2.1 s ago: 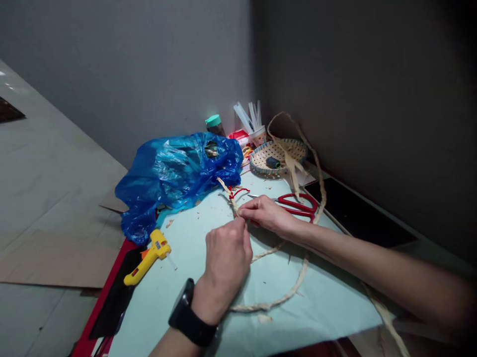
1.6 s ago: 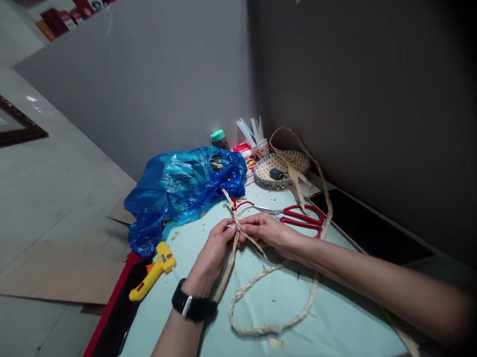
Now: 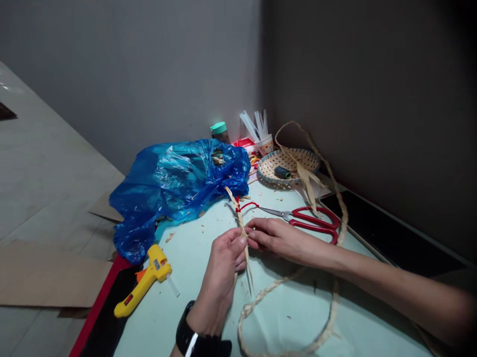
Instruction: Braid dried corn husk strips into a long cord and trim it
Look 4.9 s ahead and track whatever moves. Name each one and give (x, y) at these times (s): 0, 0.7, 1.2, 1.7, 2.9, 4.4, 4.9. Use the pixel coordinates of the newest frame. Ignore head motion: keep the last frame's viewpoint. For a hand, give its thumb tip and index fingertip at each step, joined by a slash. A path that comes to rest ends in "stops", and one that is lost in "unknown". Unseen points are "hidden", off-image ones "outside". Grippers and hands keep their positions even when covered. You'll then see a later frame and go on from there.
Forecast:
wide corn husk strip: (307, 183) (307, 183) (307, 183) (307, 183) (305, 184) (302, 299) (290, 297)
left hand: (253, 236)/(252, 237) (249, 243)/(254, 253) (261, 245)/(263, 258) (258, 235)/(256, 239) (249, 232)/(253, 234) (254, 235)/(253, 231) (253, 235)/(256, 234)
right hand: (247, 231)/(249, 243) (250, 235)/(254, 249) (249, 235)/(257, 246) (248, 238)/(254, 251) (307, 180)/(297, 184) (269, 277)/(266, 287) (260, 269)/(254, 273)

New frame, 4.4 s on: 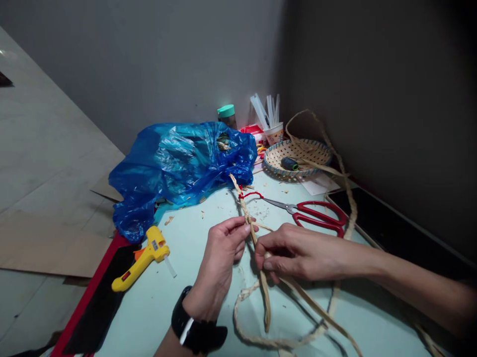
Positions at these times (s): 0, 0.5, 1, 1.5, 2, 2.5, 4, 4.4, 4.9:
wide corn husk strip: (302, 292) (289, 288) (292, 291) (274, 300) (269, 296) (261, 298) (237, 287) (242, 292) (241, 295)
left hand: (257, 224)/(255, 221) (255, 224)/(259, 223) (256, 224)/(260, 222) (253, 225)/(257, 226) (253, 220)/(251, 222) (257, 225)/(251, 230) (258, 225)/(252, 230) (257, 228)/(251, 235) (256, 226)/(247, 234)
right hand: (269, 268)/(265, 276) (260, 259)/(253, 262) (263, 270)/(249, 265) outside (252, 231)/(251, 246) (255, 224)/(265, 245) (258, 227)/(262, 239) (261, 234)/(265, 244) (260, 250)/(260, 257)

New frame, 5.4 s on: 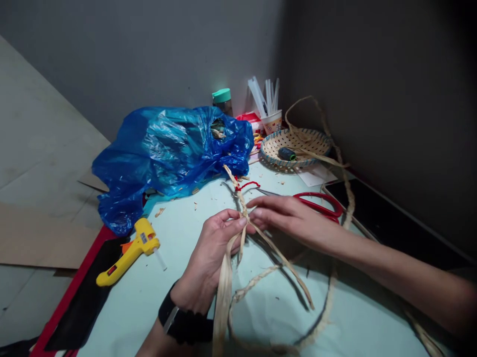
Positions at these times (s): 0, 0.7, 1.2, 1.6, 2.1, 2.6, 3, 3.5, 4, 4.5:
wide corn husk strip: (224, 293) (222, 304) (221, 291) (220, 287) (221, 284) (231, 284) (230, 314) (241, 305) (252, 297) (263, 288)
left hand: (254, 219)/(244, 219) (250, 221)/(249, 231) (251, 216)/(244, 231) (252, 216)/(244, 231) (249, 216)/(254, 228) (246, 224)/(248, 237) (244, 224)/(245, 236) (249, 235)/(258, 236) (279, 242)/(272, 238) (258, 216)/(257, 226)
right hand: (252, 210)/(251, 222) (250, 219)/(263, 236) (253, 217)/(251, 222) (250, 214)/(248, 221) (254, 213)/(255, 220) (250, 219)/(250, 217) (250, 221)/(255, 228) (251, 221)/(250, 226) (252, 217)/(256, 220) (250, 216)/(257, 213)

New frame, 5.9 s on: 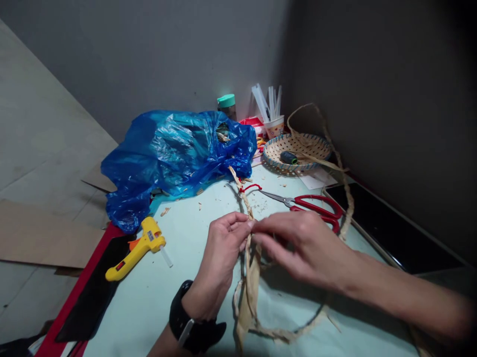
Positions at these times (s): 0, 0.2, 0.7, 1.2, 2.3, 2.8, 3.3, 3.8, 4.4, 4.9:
wide corn husk strip: (251, 288) (253, 285) (320, 282) (304, 278) (331, 285) (316, 284) (301, 283) (301, 281) (300, 277) (297, 268)
narrow corn husk strip: (323, 162) (323, 162) (323, 162) (323, 162) (323, 162) (323, 162) (321, 151) (305, 162) (280, 229) (278, 225)
left hand: (256, 220)/(254, 224) (257, 220)/(254, 221) (257, 225)/(255, 224) (257, 233)/(261, 246) (263, 223)/(260, 230) (258, 221)/(260, 230) (257, 222)/(261, 228) (257, 221)/(261, 225) (256, 220)/(261, 222) (256, 219)/(258, 220)
right hand: (257, 236)/(256, 237) (251, 225)/(248, 226) (252, 224)/(263, 242) (256, 225)/(261, 246) (259, 229)/(264, 245) (264, 230)/(275, 244) (326, 161)/(314, 155) (306, 165)/(297, 167) (278, 233)/(295, 250) (278, 225)/(297, 244)

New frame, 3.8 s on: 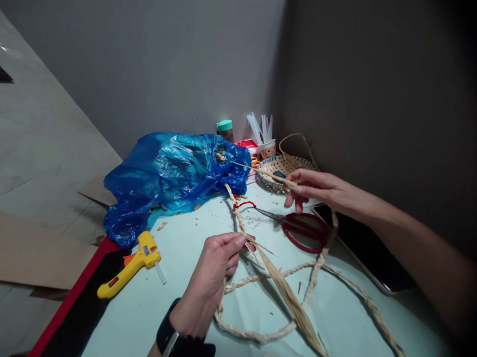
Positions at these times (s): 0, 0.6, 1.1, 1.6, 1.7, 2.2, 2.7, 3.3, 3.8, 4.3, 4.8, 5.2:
wide corn husk strip: (290, 297) (289, 292) (286, 284) hidden hidden hidden hidden hidden hidden hidden hidden hidden
narrow corn husk strip: (291, 184) (269, 245) (268, 241) (274, 249) (275, 249) (273, 249) hidden hidden hidden hidden hidden hidden
left hand: (250, 237)/(254, 241) (249, 236)/(254, 238) (249, 235)/(251, 236) (248, 231)/(255, 238) (247, 231)/(256, 238) (250, 234)/(257, 236) (249, 234)/(258, 239) (252, 244)/(257, 261) (257, 242)/(262, 243) (255, 242)/(265, 240) (254, 244)/(258, 234) (248, 249)/(239, 239)
right hand: (292, 187)/(285, 188) (267, 249)/(283, 266) (268, 241)/(286, 260) (291, 272)/(302, 281) (293, 276)/(303, 285) (285, 283)/(288, 291) (257, 236)/(257, 244) (269, 260)/(263, 260) (250, 270)/(248, 266) (245, 244)/(237, 236) (251, 243)/(240, 230) (247, 248)/(248, 257)

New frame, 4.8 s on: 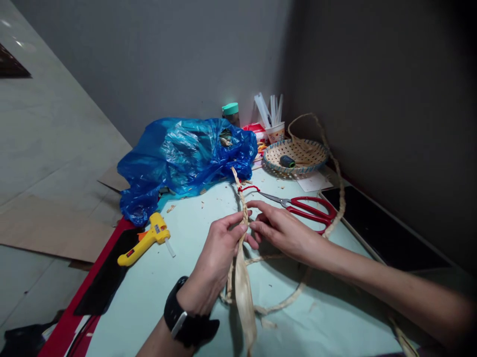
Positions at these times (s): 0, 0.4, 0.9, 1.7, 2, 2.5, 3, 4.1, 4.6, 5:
left hand: (255, 223)/(260, 214) (250, 227)/(241, 219) (246, 240)/(253, 240) (252, 222)/(251, 211) (253, 227)/(252, 235) (252, 229)/(252, 236) (248, 224)/(248, 225) (247, 230)/(248, 242) (262, 241)/(263, 251) (258, 226)/(255, 234)
right hand: (252, 223)/(242, 211) (248, 227)/(249, 236) (246, 222)/(245, 236) (247, 222)/(248, 234) (255, 231)/(252, 238) (262, 245)/(258, 246) (255, 213)/(254, 222) (253, 227)/(255, 241) (248, 228)/(253, 236) (249, 227)/(252, 238)

